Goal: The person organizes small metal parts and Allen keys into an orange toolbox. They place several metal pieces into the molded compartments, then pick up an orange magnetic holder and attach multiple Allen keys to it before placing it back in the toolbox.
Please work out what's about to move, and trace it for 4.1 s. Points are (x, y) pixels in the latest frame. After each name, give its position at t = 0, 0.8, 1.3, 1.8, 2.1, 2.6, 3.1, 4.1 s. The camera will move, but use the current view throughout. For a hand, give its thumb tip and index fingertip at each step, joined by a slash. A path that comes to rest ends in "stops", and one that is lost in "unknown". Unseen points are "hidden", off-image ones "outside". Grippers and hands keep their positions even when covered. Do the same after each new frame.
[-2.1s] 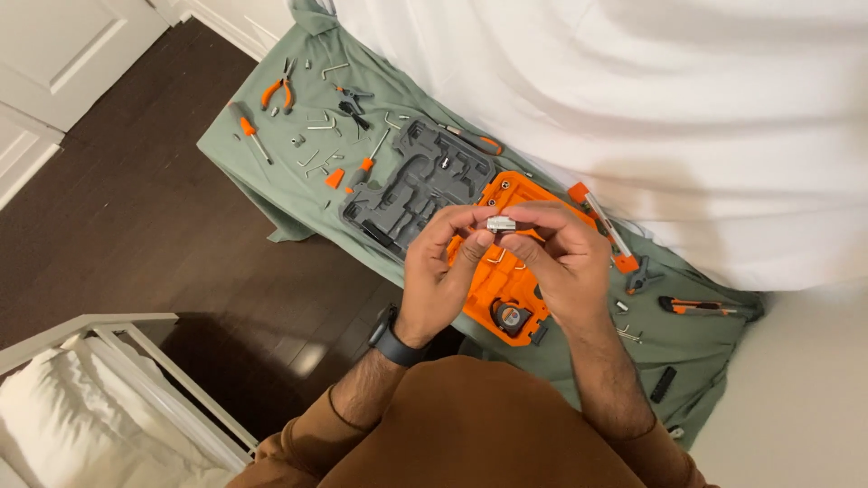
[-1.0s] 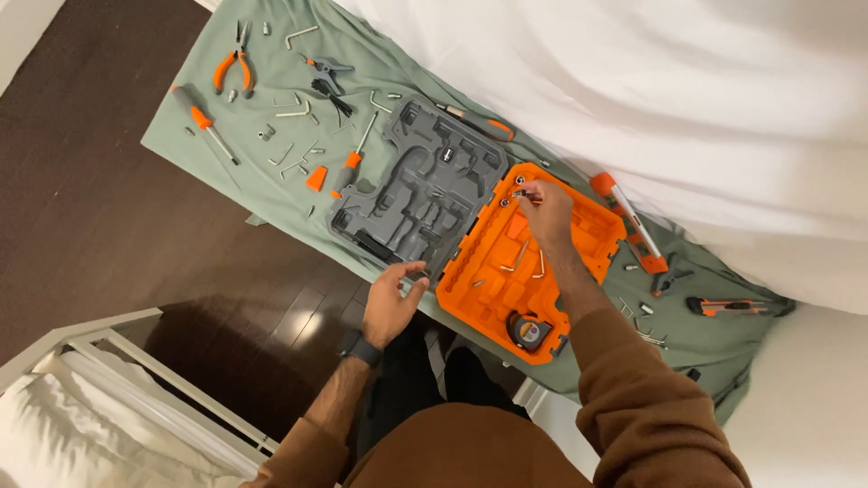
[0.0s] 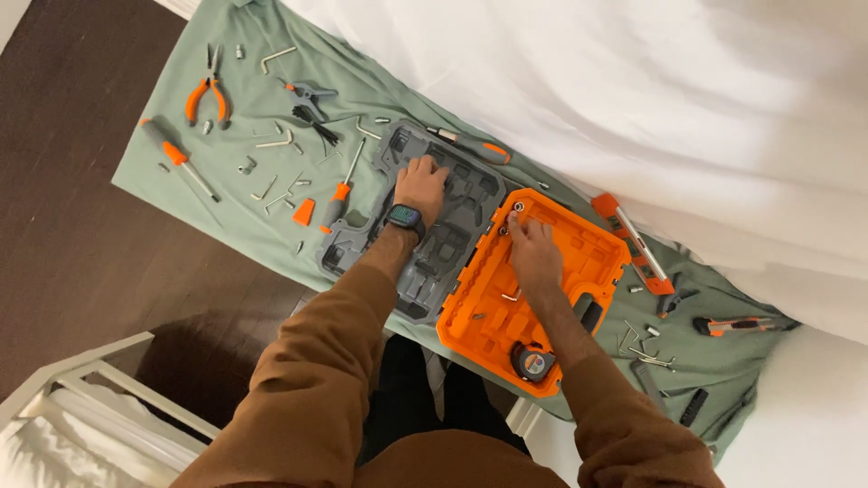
chrome socket: (450, 186) (464, 195) (523, 308) (606, 466) outside outside outside (503, 362)
left hand: (440, 186)/(445, 175) (464, 193)/(460, 186) (532, 314)/(527, 290) outside/(601, 446) outside outside outside (506, 366)/(505, 352)
right hand: (519, 242)/(512, 218) (514, 249)/(512, 222) (522, 331)/(533, 293) (622, 469)/(621, 446) outside outside outside (510, 371)/(507, 355)

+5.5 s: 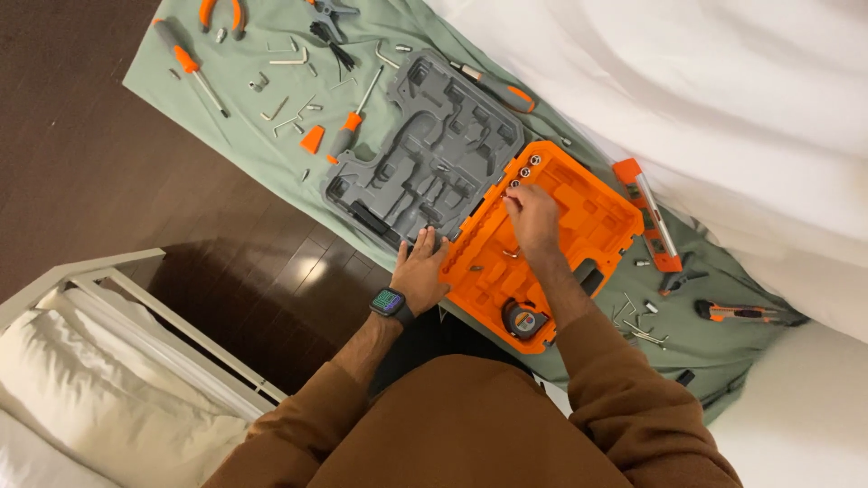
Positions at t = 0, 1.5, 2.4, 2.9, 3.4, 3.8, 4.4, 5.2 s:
small chrome socket: (566, 141) (566, 141) (565, 146) (559, 133) (573, 199) (591, 255) (594, 266) (547, 232)
right hand: (504, 199)/(507, 192) (506, 219)/(502, 196) (568, 146)/(565, 143) (558, 136)/(561, 122) (573, 206)/(574, 189) (600, 264)/(596, 243) (601, 277)/(604, 258) (562, 238)/(561, 223)

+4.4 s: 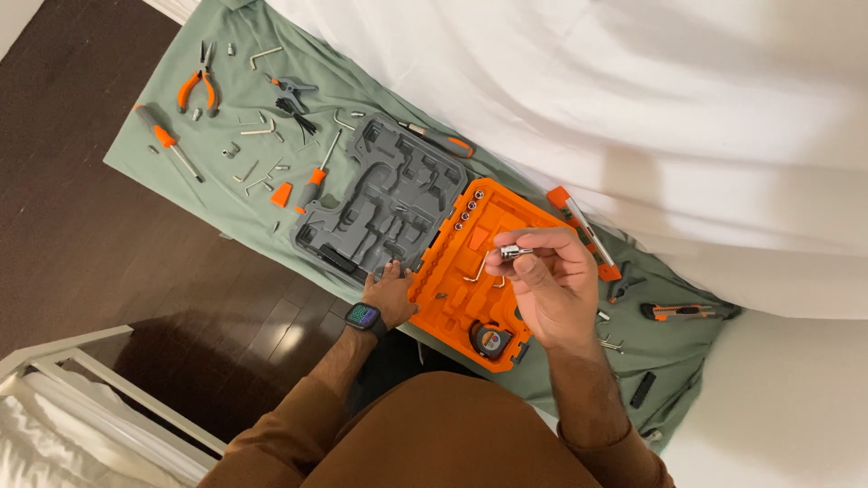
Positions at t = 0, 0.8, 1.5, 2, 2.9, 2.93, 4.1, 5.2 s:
small chrome socket: (513, 251) (478, 234) (416, 300) hidden hidden hidden (413, 300) (413, 300)
left hand: (419, 308)/(409, 272) (413, 305)/(407, 272) (400, 309)/(408, 272) (401, 314)/(408, 272) (400, 312)/(409, 273) (401, 312)/(409, 273) (403, 314)/(410, 273) (403, 322)/(397, 283)
right hand: (520, 259)/(521, 245) (491, 238)/(490, 227) (419, 301)/(417, 294) (412, 300)/(412, 301) (414, 299)/(414, 297) (414, 300)/(414, 297) (420, 307)/(420, 302) (557, 318)/(554, 313)

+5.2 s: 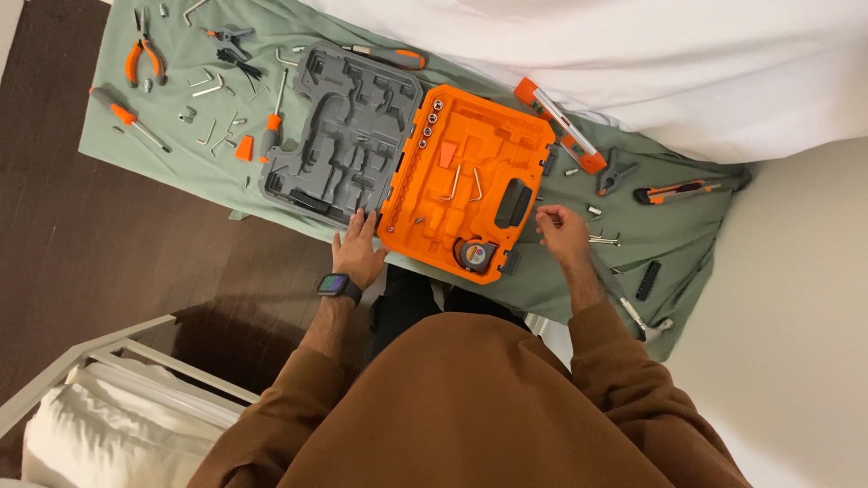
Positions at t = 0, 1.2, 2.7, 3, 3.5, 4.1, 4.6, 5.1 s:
chrome socket: (594, 210) (595, 211) (507, 229) (502, 225) (489, 206) (446, 196) (408, 158) (416, 154)
left hand: (386, 250)/(372, 212) (391, 262)/(375, 226) (497, 230)/(499, 213) (491, 229)/(488, 207) (477, 208)/(479, 189) (445, 200)/(443, 190) (411, 160)/(406, 157) (417, 159)/(414, 156)
right hand: (540, 217)/(538, 213) (592, 215)/(596, 208) (506, 239)/(505, 214) (506, 235)/(501, 210) (491, 219)/(488, 193) (447, 200)/(448, 191) (451, 197)/(450, 180) (468, 201)/(469, 186)

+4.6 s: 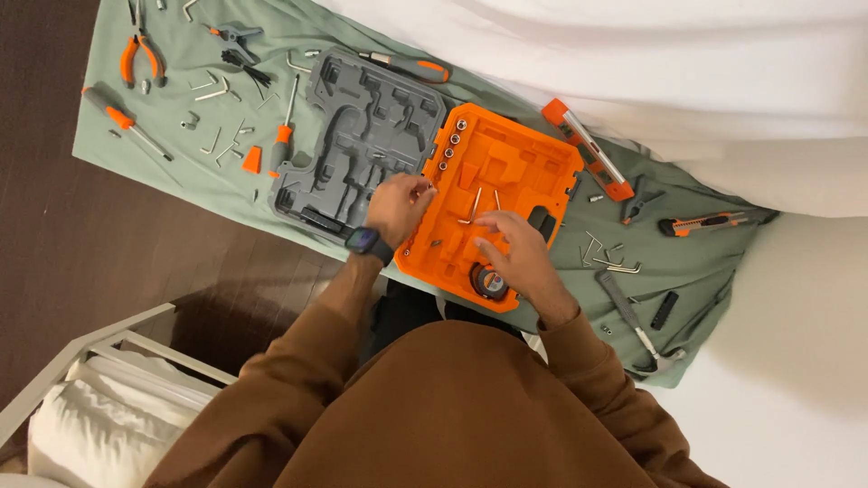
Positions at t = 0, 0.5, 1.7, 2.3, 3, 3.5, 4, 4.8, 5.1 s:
orange Allen key holder: (468, 175) (468, 175) (468, 175) (468, 175) (468, 175) (466, 175) (469, 176) (478, 294) (443, 280)
left hand: (433, 190)/(427, 185) (436, 181)/(433, 177) (440, 180)/(429, 185) (432, 257)/(433, 244) (404, 273)/(403, 271) (388, 272)/(389, 271) (388, 278)/(387, 277) (481, 314)/(476, 292) (449, 287)/(446, 268)
right hand: (476, 238)/(476, 220) (494, 243)/(495, 226) (507, 260)/(505, 242) (531, 267)/(533, 253) (474, 194)/(479, 176) (466, 185)/(474, 167) (465, 187)/(472, 167) (484, 296)/(488, 278) (526, 261)/(527, 248)

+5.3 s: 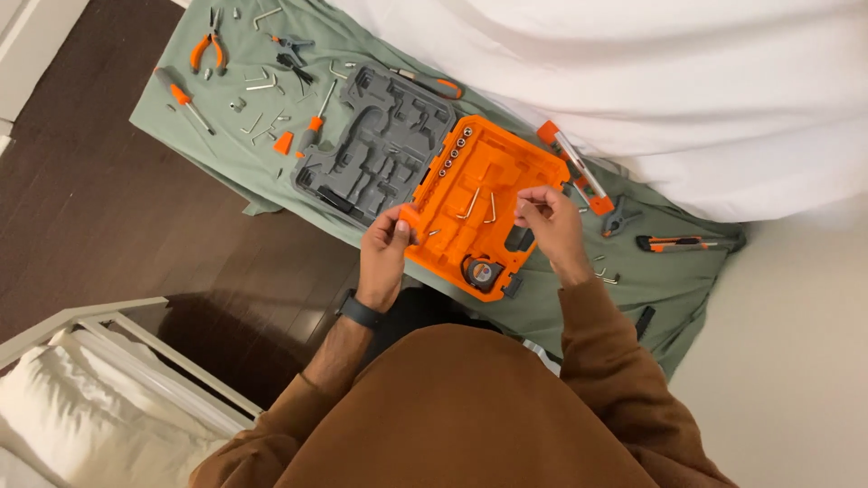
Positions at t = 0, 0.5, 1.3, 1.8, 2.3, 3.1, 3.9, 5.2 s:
orange Allen key holder: (410, 220) (394, 202) (401, 188) (422, 170) (476, 176) (486, 184) (490, 175) (490, 187)
silver Allen key: (492, 207) (492, 207) (488, 207) (467, 178) (509, 171) (515, 166) (514, 157) (524, 165)
left hand: (404, 218)/(414, 206) (391, 203)/(395, 185) (392, 186)/(408, 170) (418, 169)/(428, 151) (474, 174)/(483, 154) (489, 187)/(492, 172) (493, 175)/(502, 162) (490, 186)/(500, 171)
right hand: (524, 202)/(521, 196) (493, 213)/(491, 214) (490, 209)/(496, 210) (484, 179)/(480, 181) (534, 162)/(531, 166) (546, 161)/(540, 168) (522, 156)/(532, 162) (553, 152)/(550, 149)

